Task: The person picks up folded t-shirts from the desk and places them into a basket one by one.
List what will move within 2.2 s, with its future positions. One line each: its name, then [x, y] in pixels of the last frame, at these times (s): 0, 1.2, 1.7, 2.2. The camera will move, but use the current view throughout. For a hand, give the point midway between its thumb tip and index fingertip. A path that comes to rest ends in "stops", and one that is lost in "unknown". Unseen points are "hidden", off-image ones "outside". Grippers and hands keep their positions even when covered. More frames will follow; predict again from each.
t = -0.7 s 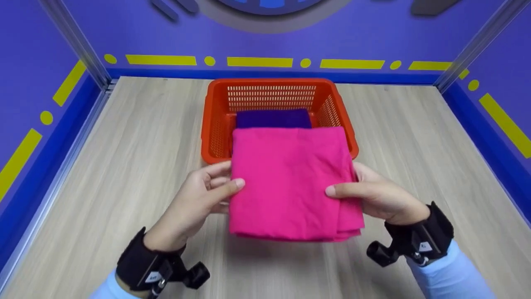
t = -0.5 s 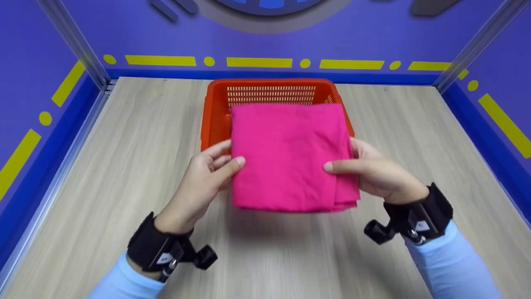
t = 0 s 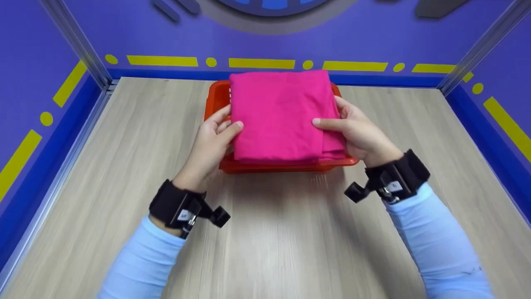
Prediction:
folded pink t-shirt: [285, 117] [278, 132] stops
left hand: [240, 116] [244, 132] [248, 137] [248, 138]
right hand: [315, 115] [306, 129] [304, 133] [305, 135]

